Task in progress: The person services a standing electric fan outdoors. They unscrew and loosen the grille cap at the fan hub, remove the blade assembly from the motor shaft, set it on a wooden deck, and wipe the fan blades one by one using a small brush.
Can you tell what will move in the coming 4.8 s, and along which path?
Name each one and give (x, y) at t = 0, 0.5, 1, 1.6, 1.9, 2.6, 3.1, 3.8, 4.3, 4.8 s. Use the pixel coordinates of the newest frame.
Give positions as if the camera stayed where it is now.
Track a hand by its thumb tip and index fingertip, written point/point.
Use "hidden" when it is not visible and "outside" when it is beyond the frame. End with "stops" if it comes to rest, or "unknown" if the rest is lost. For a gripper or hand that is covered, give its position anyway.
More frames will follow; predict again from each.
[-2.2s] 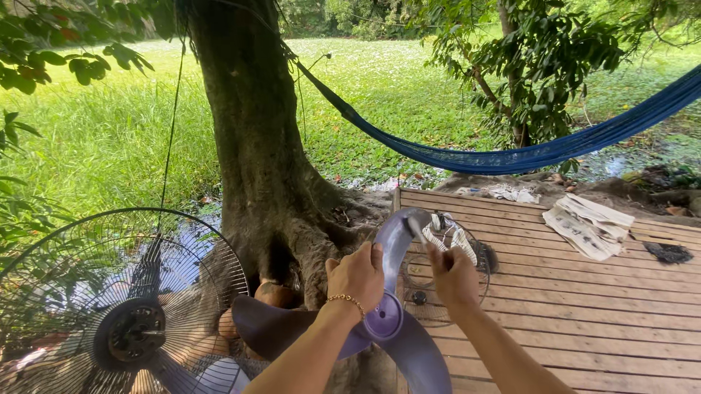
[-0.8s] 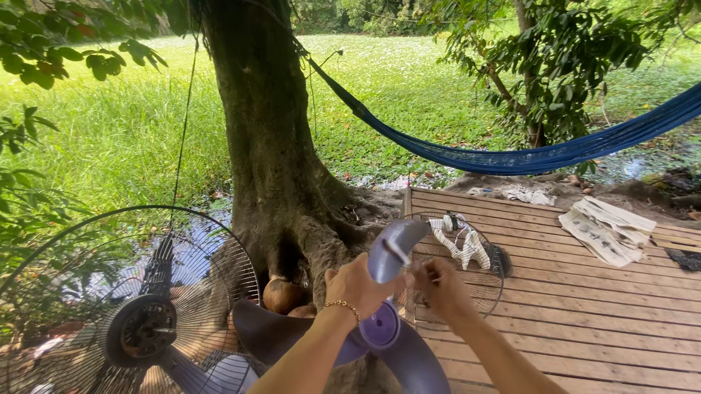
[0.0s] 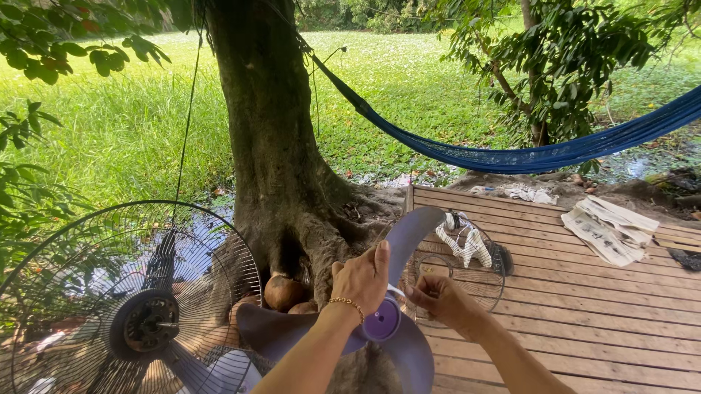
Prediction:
purple three-blade fan propeller: (379, 317) (378, 317) (367, 300) (371, 297) (367, 303) (386, 286) (386, 284) (395, 276) (388, 283) (390, 286)
small white brush: (396, 292) (392, 295) (398, 286) (409, 255) (402, 255) (402, 263) (402, 261) (412, 240) (422, 236) (432, 216)
left hand: (383, 242)/(387, 259) (384, 242)/(385, 251) (350, 226)/(360, 246) (363, 234)/(327, 202) (399, 308)/(365, 234) (397, 282)/(372, 264) (399, 283)/(375, 264) (392, 238)/(376, 269) (377, 235)/(370, 274) (382, 239)/(371, 274)
right hand: (409, 291)/(424, 302) (401, 295)/(414, 306) (411, 287)/(425, 298) (419, 274)/(426, 272) (409, 271)/(416, 272) (415, 261)/(433, 266) (417, 263)/(437, 269) (430, 256)/(436, 261) (434, 253)/(439, 261) (438, 233)/(445, 245)

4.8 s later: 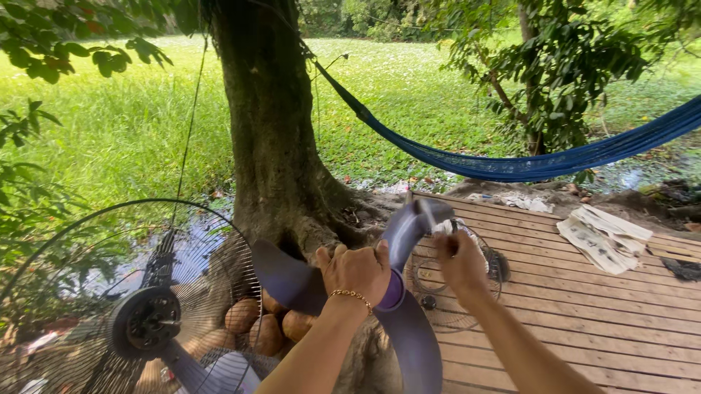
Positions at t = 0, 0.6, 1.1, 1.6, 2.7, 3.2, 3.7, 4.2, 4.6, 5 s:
purple three-blade fan propeller: (389, 289) (393, 291) (420, 298) (449, 291) (446, 275) (448, 275) (461, 273) (452, 279) stops
small white brush: (430, 221) (422, 225) (433, 251) (454, 239) (456, 215) (446, 227) (462, 221) (467, 215) (496, 211) (506, 210)
left hand: (382, 242)/(371, 277) (385, 244)/(374, 278) (414, 252)/(401, 281) (442, 243)/(428, 273) (437, 232)/(425, 260) (442, 231)/(429, 260) (455, 230)/(440, 258) (447, 233)/(432, 262) (446, 237)/(431, 267) (446, 238)/(431, 268)
right hand: (436, 237)/(443, 250) (430, 243)/(438, 258) (446, 266)/(455, 276) (469, 255)/(478, 268) (466, 229)/(474, 242) (460, 241)/(469, 248) (474, 236)/(483, 243) (475, 229)/(484, 241) (497, 226)/(499, 243) (508, 224)/(508, 241)

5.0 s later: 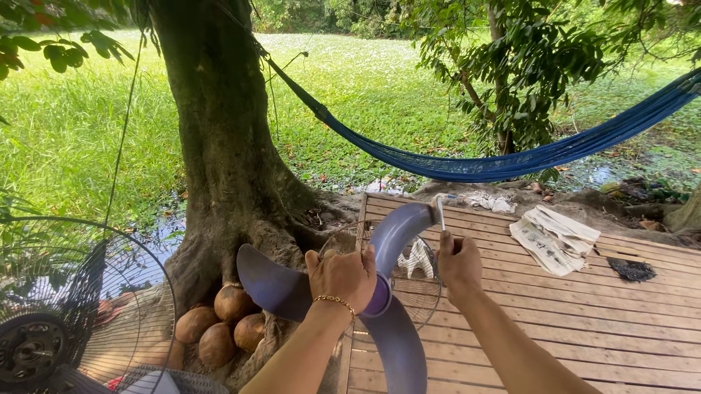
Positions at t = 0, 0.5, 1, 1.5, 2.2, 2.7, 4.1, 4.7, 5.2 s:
purple three-blade fan propeller: (377, 295) (376, 297) (373, 299) (376, 299) (377, 295) (379, 300) (370, 291) (379, 281) (375, 267)
small white brush: (441, 217) (442, 218) (433, 225) (449, 220) (432, 227) (440, 234) (404, 257) (408, 250) (414, 246)
left hand: (370, 249)/(359, 279) (370, 249)/(358, 281) (366, 252)/(353, 283) (371, 252)/(356, 286) (370, 250)/(357, 283) (371, 251)/(359, 282) (374, 277)/(391, 297) (375, 267)/(364, 273) (371, 262)/(362, 257)
right hand: (442, 231)/(443, 249) (443, 236)/(446, 253) (439, 241)/(448, 257) (453, 238)/(456, 255) (439, 244)/(441, 256) (445, 252)/(446, 265) (388, 283)/(384, 291) (394, 277)/(396, 285) (410, 261)/(409, 273)

